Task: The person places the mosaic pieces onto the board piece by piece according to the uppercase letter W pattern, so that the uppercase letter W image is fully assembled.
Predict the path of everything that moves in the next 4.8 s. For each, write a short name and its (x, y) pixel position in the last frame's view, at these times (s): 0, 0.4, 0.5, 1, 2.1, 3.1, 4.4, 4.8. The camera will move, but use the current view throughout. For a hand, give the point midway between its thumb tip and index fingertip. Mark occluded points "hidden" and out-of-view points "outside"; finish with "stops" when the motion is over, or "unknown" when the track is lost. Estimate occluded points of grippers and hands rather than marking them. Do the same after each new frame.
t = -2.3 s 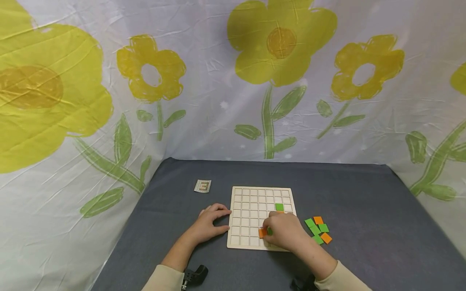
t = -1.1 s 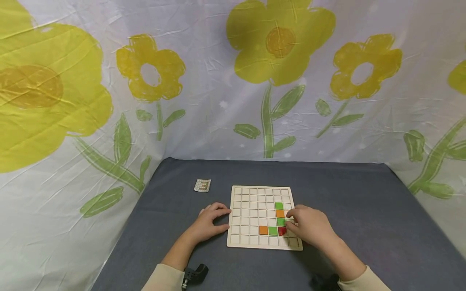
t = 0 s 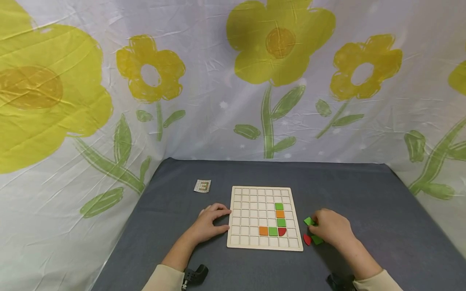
green square tile: (309, 221) (308, 218) (306, 217) (290, 214) (263, 221) stops
right hand: (306, 226) (304, 222) (303, 220) (289, 214) (264, 222) (262, 218) (314, 218) (317, 222)

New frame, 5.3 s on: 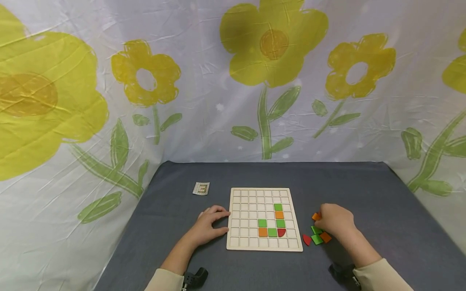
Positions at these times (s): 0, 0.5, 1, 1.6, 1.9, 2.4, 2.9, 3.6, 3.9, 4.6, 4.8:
orange square tile: (316, 217) (313, 214) (297, 208) (274, 210) (266, 213) (261, 214) stops
right hand: (315, 223) (311, 220) (294, 211) (271, 212) (264, 215) (261, 214) (256, 213) (272, 213) (286, 213) (316, 226) (319, 229)

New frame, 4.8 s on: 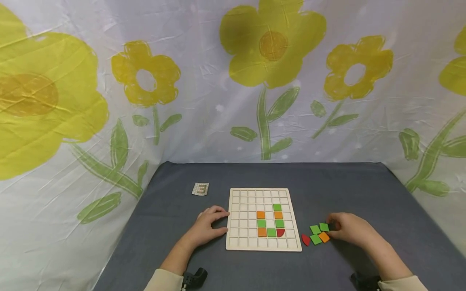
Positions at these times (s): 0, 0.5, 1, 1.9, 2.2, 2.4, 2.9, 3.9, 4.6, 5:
green square tile: (324, 227) (324, 227) (313, 217) (269, 213) (259, 217) (254, 222) (251, 232) stops
right hand: (318, 228) (319, 228) (309, 219) (267, 214) (258, 218) (253, 222) (251, 232) (261, 227) (294, 233) (299, 239)

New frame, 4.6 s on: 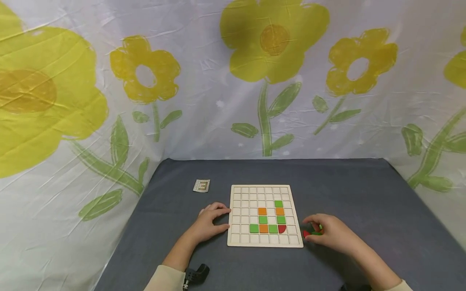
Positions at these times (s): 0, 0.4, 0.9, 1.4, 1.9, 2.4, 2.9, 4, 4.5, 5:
red quarter-circle tile: (306, 234) (308, 236) (307, 233) (289, 222) (264, 219) (246, 223) (244, 229) stops
right hand: (296, 229) (300, 236) (301, 233) (285, 222) (261, 220) (242, 223) (240, 229) (242, 227) (268, 225) (293, 223)

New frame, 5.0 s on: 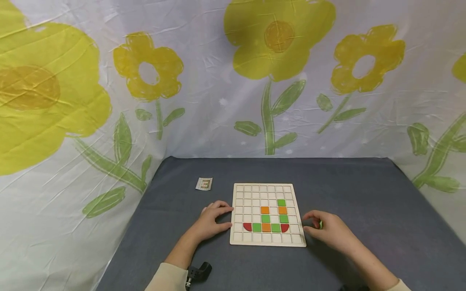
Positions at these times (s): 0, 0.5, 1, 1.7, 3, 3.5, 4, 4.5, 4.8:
green square tile: (320, 225) (319, 224) (320, 225) (319, 223) (276, 210) (260, 212) (247, 214) stops
right hand: (296, 222) (310, 222) (316, 225) (313, 226) (272, 210) (256, 212) (243, 215) stops

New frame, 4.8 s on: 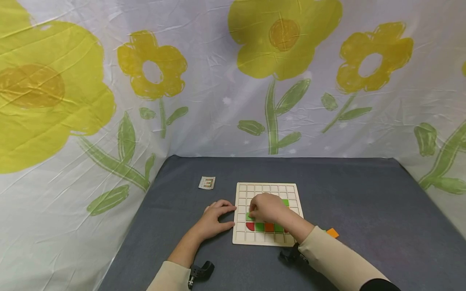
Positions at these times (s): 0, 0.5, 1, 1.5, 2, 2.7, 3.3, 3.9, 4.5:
orange square tile: (333, 233) (333, 233) (333, 233) (333, 233) (332, 233) (333, 233) (330, 224) (308, 209) (285, 199)
right hand: (245, 214) (245, 215) (259, 210) (292, 215) (320, 229) (327, 234) (324, 225) (301, 210) (279, 200)

